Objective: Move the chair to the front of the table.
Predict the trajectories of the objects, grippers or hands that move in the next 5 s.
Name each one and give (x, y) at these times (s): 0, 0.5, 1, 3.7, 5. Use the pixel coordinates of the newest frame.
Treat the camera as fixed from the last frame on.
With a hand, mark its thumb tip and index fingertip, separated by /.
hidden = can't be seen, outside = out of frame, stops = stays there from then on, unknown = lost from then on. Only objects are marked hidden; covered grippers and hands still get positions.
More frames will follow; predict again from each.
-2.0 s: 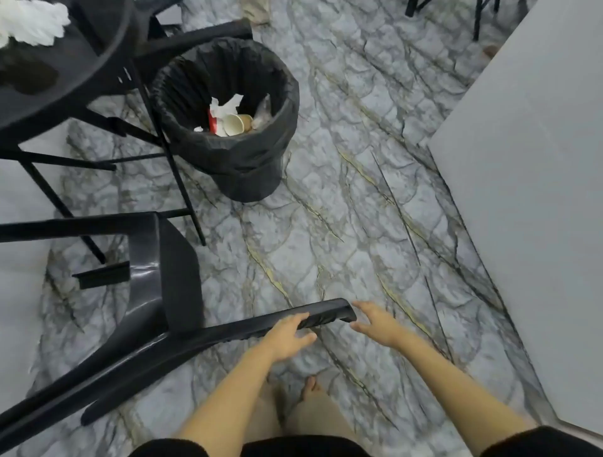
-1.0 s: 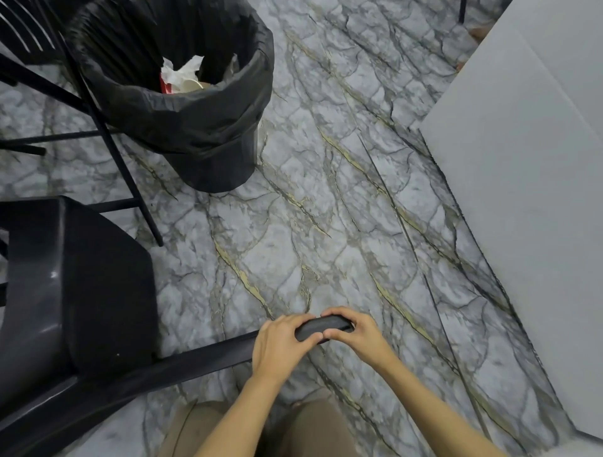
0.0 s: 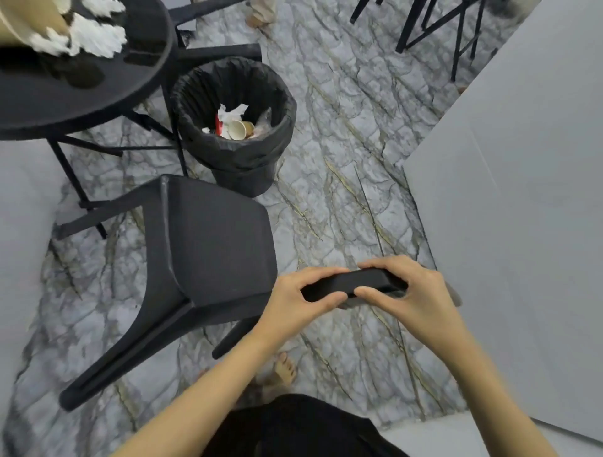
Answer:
black plastic chair: (221, 273) (84, 306) outside outside (44, 208)
left hand: (348, 295)/(350, 271) (75, 367)/(90, 333) outside outside (205, 236)/(218, 220)
right hand: (352, 291)/(353, 266) (179, 399)/(191, 349) outside outside (250, 254)/(279, 239)

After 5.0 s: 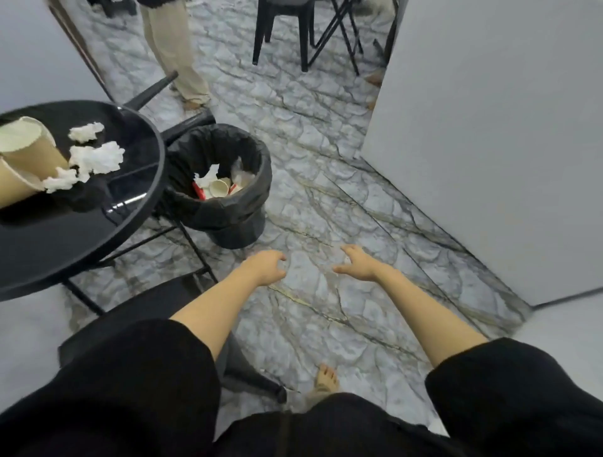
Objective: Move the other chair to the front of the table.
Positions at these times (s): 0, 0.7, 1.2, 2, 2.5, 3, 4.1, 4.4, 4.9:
black plastic chair: (165, 127) (165, 127) (165, 127) (165, 127) (165, 127) (165, 127) (165, 127) (165, 127) (125, 154)
left hand: (287, 270)/(283, 255) (334, 159)/(325, 152) (308, 100)/(297, 100) (241, 44)/(233, 51) (183, 26)/(176, 34) (126, 22)/(119, 31) (16, 71)/(21, 86) (2, 89)/(12, 104) outside/(13, 117)
right hand: (331, 266)/(341, 245) (358, 161)/(360, 153) (333, 96)/(333, 96) (254, 32)/(253, 35) (194, 15)/(192, 19) (129, 10)/(123, 15) outside outside outside

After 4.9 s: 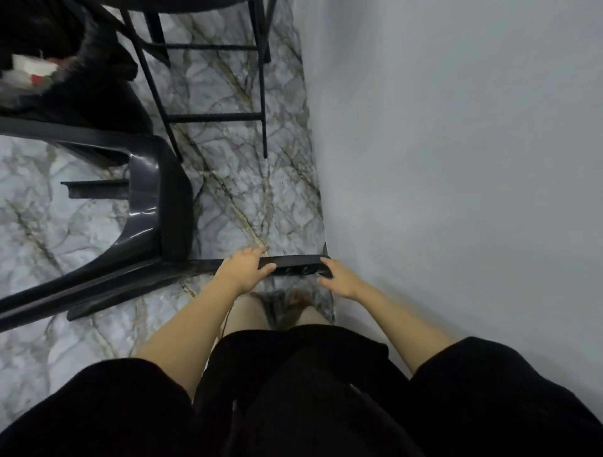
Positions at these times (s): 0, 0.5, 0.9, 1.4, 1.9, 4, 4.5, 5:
black plastic chair: (170, 231) (168, 234) (168, 234) (153, 225) (140, 246) outside outside outside
left hand: (276, 263)/(265, 246) (298, 265)/(294, 247) (300, 264)/(295, 256) (289, 256)/(284, 239) (263, 289)/(266, 258) unknown
right hand: (316, 279)/(323, 258) (311, 261)/(311, 250) (303, 264)/(302, 252) (300, 256)/(302, 242) (282, 288)/(277, 255) outside unknown

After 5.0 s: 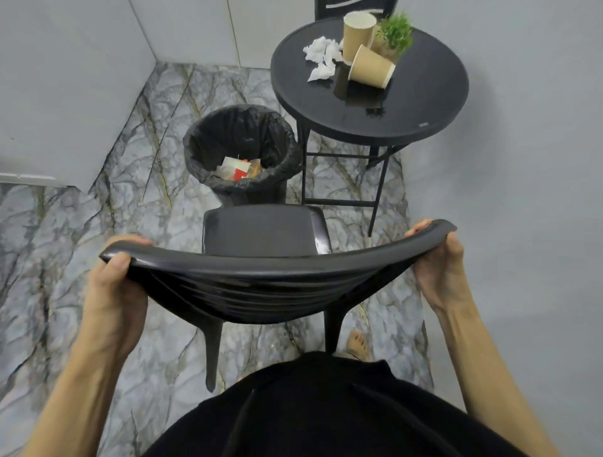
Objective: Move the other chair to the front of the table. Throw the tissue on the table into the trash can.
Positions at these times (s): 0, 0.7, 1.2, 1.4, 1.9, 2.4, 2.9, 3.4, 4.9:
black plastic chair: (269, 264) (371, 210) (365, 217) (363, 224) (366, 231) (363, 256) (355, 257) (334, 90) (334, 90)
left hand: (121, 261)/(143, 245) (331, 144)/(321, 151) (310, 172)/(303, 175) (301, 190)/(300, 189) (307, 195)/(305, 197) (304, 244)/(304, 240) (301, 262)/(308, 253) (221, 232)/(226, 216) (89, 55)/(93, 52)
right hand: (451, 230)/(418, 227) (580, 158)/(536, 171) (550, 166)/(513, 178) (550, 181)/(515, 189) (560, 193)/(522, 201) (553, 248)/(516, 244) (549, 258)/(541, 243) (305, 213)/(309, 198) (113, 54)/(131, 55)

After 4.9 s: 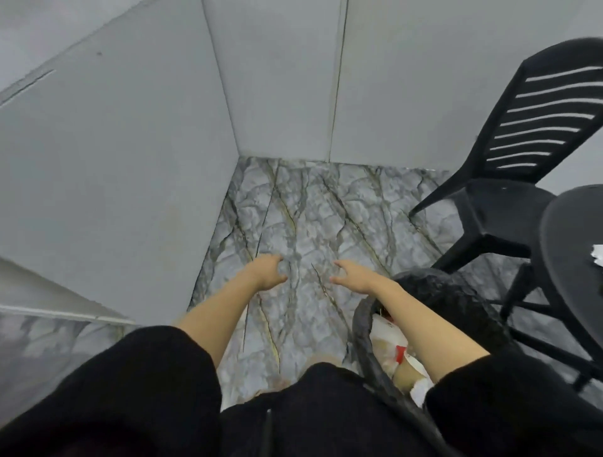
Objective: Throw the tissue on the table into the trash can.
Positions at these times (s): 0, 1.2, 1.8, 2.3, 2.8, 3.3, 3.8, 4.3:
crumpled white tissues: (597, 254) (597, 254) (597, 254) (597, 254) outside outside outside (599, 345)
left hand: (287, 274)/(281, 255) (508, 133)/(520, 137) (585, 188)/outside outside outside outside outside outside
right hand: (327, 276)/(335, 260) (501, 156)/(519, 166) (579, 208)/(600, 219) outside outside outside outside outside

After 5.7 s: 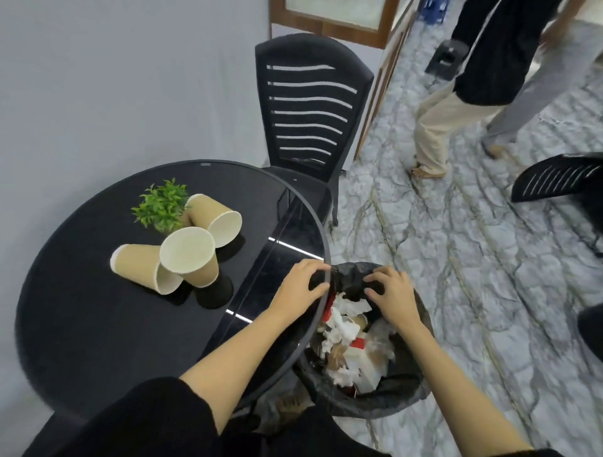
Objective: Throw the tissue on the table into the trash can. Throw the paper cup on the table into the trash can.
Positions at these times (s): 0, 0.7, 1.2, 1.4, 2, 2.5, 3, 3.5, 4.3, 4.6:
brown paper cup: (191, 255) (199, 252) (201, 253) (210, 256) (326, 272) (331, 344) (331, 344) hidden hidden hidden
brown paper cup: (214, 220) (214, 220) (222, 218) (231, 223) (362, 244) (356, 340) stops
brown paper cup: (144, 267) (144, 267) (144, 267) (144, 267) (144, 267) (144, 267) (144, 267) (131, 266) (206, 279) (327, 270)
left hand: (328, 282)/(330, 266) (201, 266)/(199, 245) (195, 270)/(196, 260) (200, 273)/(202, 269) (328, 272)/(332, 262) (345, 287)/(351, 275) (197, 310)/(198, 293) (151, 363)/(140, 336) stops
right hand: (366, 287)/(366, 278) (236, 237)/(230, 225) (234, 223)/(222, 212) (237, 220)/(230, 215) (370, 238)/(369, 237) (386, 268)/(390, 261) (238, 263)/(235, 252) (158, 272)/(141, 255) (213, 257)/(209, 256) (339, 255)/(338, 252)

